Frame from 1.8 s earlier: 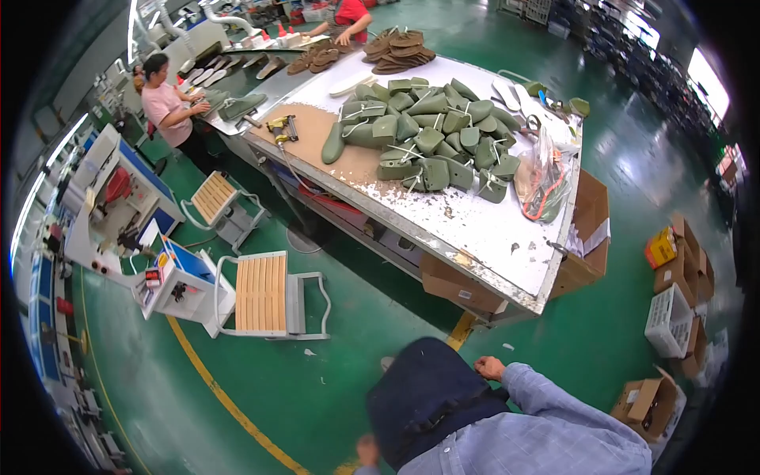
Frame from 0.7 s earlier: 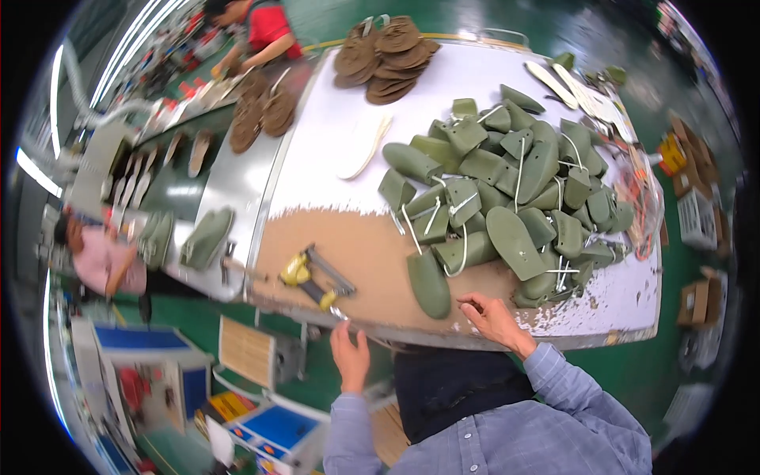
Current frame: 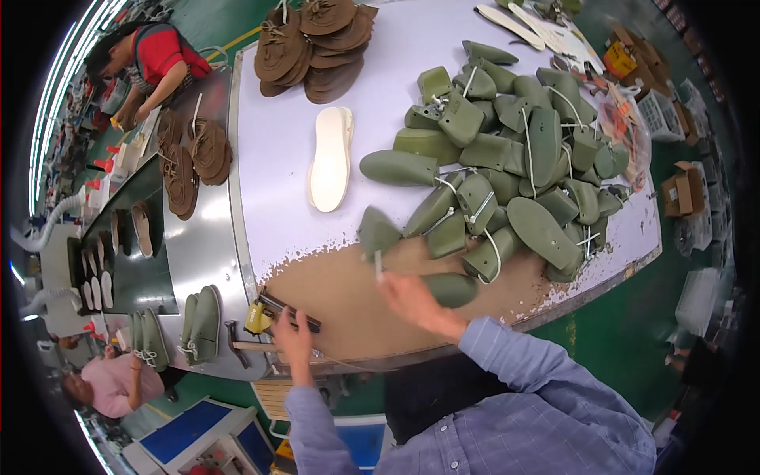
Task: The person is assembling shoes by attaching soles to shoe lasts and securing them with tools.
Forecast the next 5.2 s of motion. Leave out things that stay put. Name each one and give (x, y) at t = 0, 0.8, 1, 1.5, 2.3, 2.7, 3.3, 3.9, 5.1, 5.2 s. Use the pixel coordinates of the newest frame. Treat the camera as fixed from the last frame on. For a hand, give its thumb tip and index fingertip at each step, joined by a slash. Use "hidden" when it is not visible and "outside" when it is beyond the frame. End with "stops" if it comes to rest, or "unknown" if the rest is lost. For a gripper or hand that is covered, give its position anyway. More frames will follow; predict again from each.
green two-piece shoe last with white cord: (446, 289) (377, 312) (410, 338) (393, 316) (368, 308) (376, 300) (374, 300) (373, 298) (378, 294) (383, 292)
left hand: (304, 315)/(288, 309) (358, 338)/(351, 316) (393, 356)/(417, 356) (414, 353)/(404, 325) (398, 322)/(399, 302) (403, 317)/(398, 297) (400, 315)/(398, 293) (403, 315)/(400, 296) (411, 304)/(401, 288) (418, 301)/(408, 283)
right hand: (383, 284)/(386, 282) (445, 314)/(412, 309) (452, 325)/(415, 323) (365, 389)/(361, 381) (453, 351)/(440, 336) (425, 316)/(433, 314) (414, 307)/(423, 306) (416, 294)/(421, 287) (328, 337)/(323, 325) (300, 351)/(296, 342)

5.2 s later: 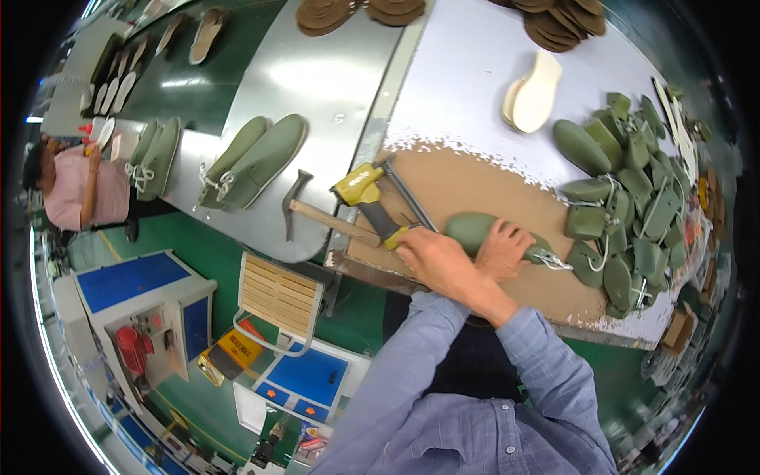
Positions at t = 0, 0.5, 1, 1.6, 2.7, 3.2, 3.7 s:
green two-piece shoe last with white cord: (493, 236) (499, 242) (497, 238) (498, 237) (410, 94) stops
green two-piece shoe last with white cord: (584, 264) (584, 264) (584, 264) (584, 264) (584, 264) (493, 261) (472, 251)
wooden-handled hammer: (318, 216) (297, 194) (603, 305) (613, 333) (566, 303) stops
left hand: (526, 262)/(531, 241) (525, 264)/(533, 239) (513, 260)/(523, 238) (510, 258)/(520, 237) (439, 224)/(438, 195) (474, 265)/(481, 235) (424, 232)/(424, 223)
right hand: (401, 255)/(399, 241) (334, 233)/(311, 200) (579, 341)/(599, 327) (570, 351)/(589, 343) (587, 221)/(593, 228) (488, 258)/(485, 249) (477, 268)/(471, 262)

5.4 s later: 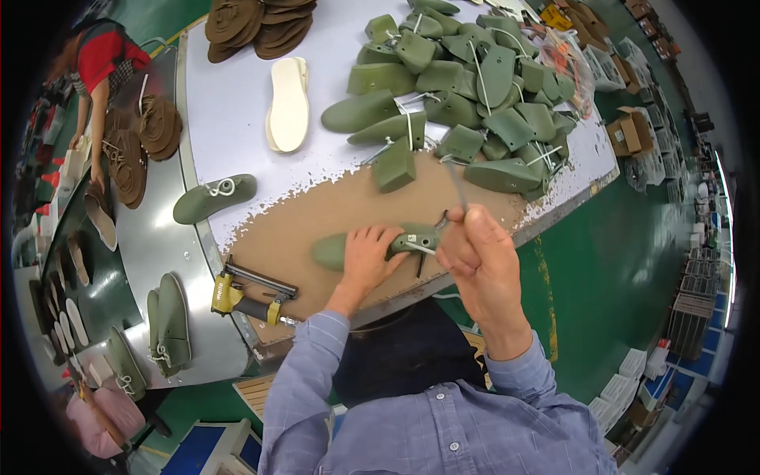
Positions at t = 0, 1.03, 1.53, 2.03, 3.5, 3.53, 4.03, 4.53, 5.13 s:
green two-piece shoe last with white cord: (370, 247) (356, 251) (360, 249) (320, 242) (313, 232) stops
wooden-handled hammer: (432, 241) (432, 241) (432, 241) (432, 241) (442, 288) (445, 287) (440, 282) (440, 279) (450, 279)
left hand: (402, 258)/(399, 236) (389, 250)/(379, 231) (387, 251)/(378, 231) (402, 322)/(397, 308) (415, 296)/(427, 301) (416, 296)/(428, 301) (415, 294)/(427, 298) (416, 293)/(422, 302) (417, 294)/(420, 304)
right hand: (475, 210)/(447, 212) (408, 230)/(412, 230) (396, 238)/(403, 237) (427, 307)/(414, 312) (466, 292)/(447, 285) (462, 291)/(443, 285) (459, 288)/(452, 284) (462, 286)/(445, 281) (466, 288)/(451, 282)

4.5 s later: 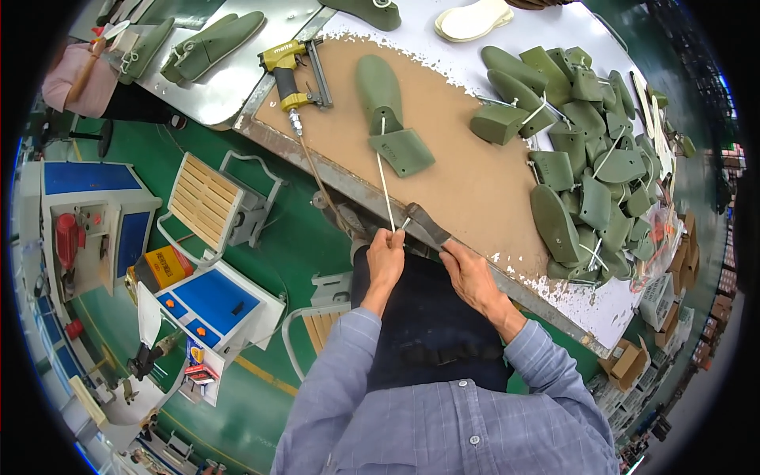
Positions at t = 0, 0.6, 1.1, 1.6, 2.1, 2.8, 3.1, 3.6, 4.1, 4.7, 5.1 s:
green two-piece shoe last with white cord: (385, 112) (385, 110) (386, 109) (387, 113) (403, 75) (481, 132) (445, 105) (403, 101) stops
wooden-handled hammer: (436, 234) (442, 244) (446, 239) (430, 240) (497, 203) stops
left hand: (399, 230)/(394, 244) (399, 231)/(390, 242) (394, 225)/(396, 238) (394, 229)/(397, 239) (437, 239)/(436, 206) (437, 207)/(468, 184) (414, 198)/(444, 178) (408, 154)/(426, 130) stops
right hand: (443, 260)/(440, 236) (446, 265)/(442, 244) (447, 263)/(444, 242) (441, 262)/(436, 244) (525, 196)/(495, 206) (476, 77)/(449, 76) (474, 61)/(452, 50) (437, 147)/(441, 152) (431, 152)/(421, 163) (418, 145)/(424, 144) (422, 143)/(424, 150)

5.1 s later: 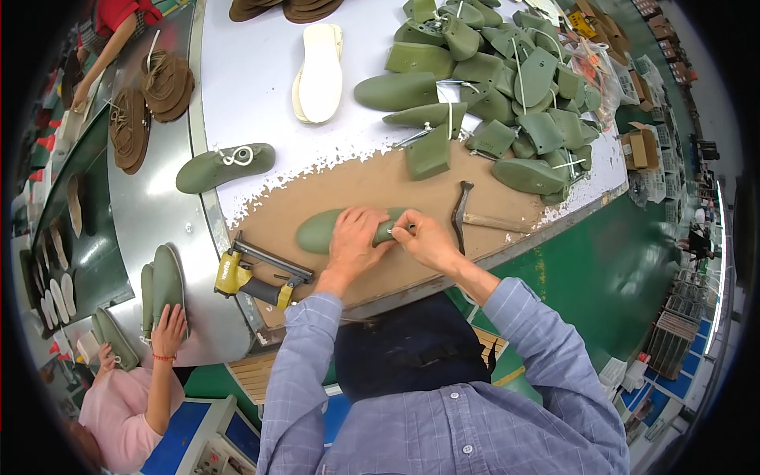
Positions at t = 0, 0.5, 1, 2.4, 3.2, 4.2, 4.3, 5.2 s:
green two-piece shoe last with white cord: (355, 229) (354, 229) (351, 230) (350, 228) (208, 196) stops
green two-piece shoe last with white cord: (425, 115) (425, 115) (425, 115) (425, 115) (382, 131) (352, 229) (361, 224) (404, 238)
green shoe last: (395, 91) (395, 91) (395, 91) (395, 91) (418, 168) (434, 184) stops
wooden-handled hammer: (482, 221) (482, 221) (482, 221) (448, 248) (501, 224) stops
left hand: (388, 241)/(386, 217) (394, 240)/(389, 216) (390, 237)/(385, 216) (374, 235)/(369, 210) (389, 229)/(373, 214) (448, 292)/(444, 263) (447, 313)/(442, 275) (402, 274)/(382, 239)
right hand: (394, 231)/(399, 232) (414, 238)/(409, 231) (388, 222)/(387, 206) (443, 260)/(445, 241) (377, 262)/(381, 238) (446, 257)/(422, 267) (482, 254)/(462, 253) (463, 261)/(439, 261)

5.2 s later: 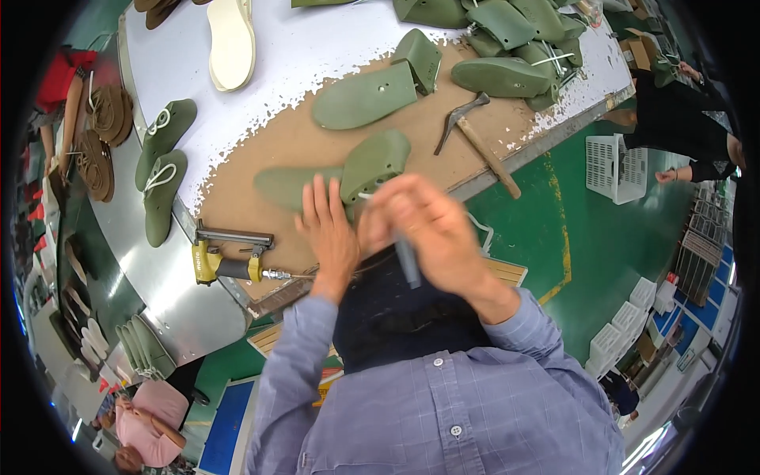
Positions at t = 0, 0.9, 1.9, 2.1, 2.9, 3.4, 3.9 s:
green two-piece shoe last with white cord: (332, 182) (330, 185) (322, 191) (324, 190) (328, 186) (328, 186) (324, 195)
wooden-handled hammer: (476, 139) (476, 139) (476, 139) (476, 139) (476, 139) (483, 135) (439, 176)
left hand: (373, 217)/(337, 184) (363, 186)/(344, 162) (361, 188)/(345, 165) (359, 188)/(344, 164) (365, 185)/(349, 161) (365, 189)/(349, 164) (356, 199)/(343, 176)
right hand: (395, 199)/(370, 203) (394, 163)/(394, 147) (365, 171)/(359, 168) (362, 175)/(359, 166) (367, 168)/(366, 163) (501, 161)/(504, 130) (441, 210)/(443, 174)

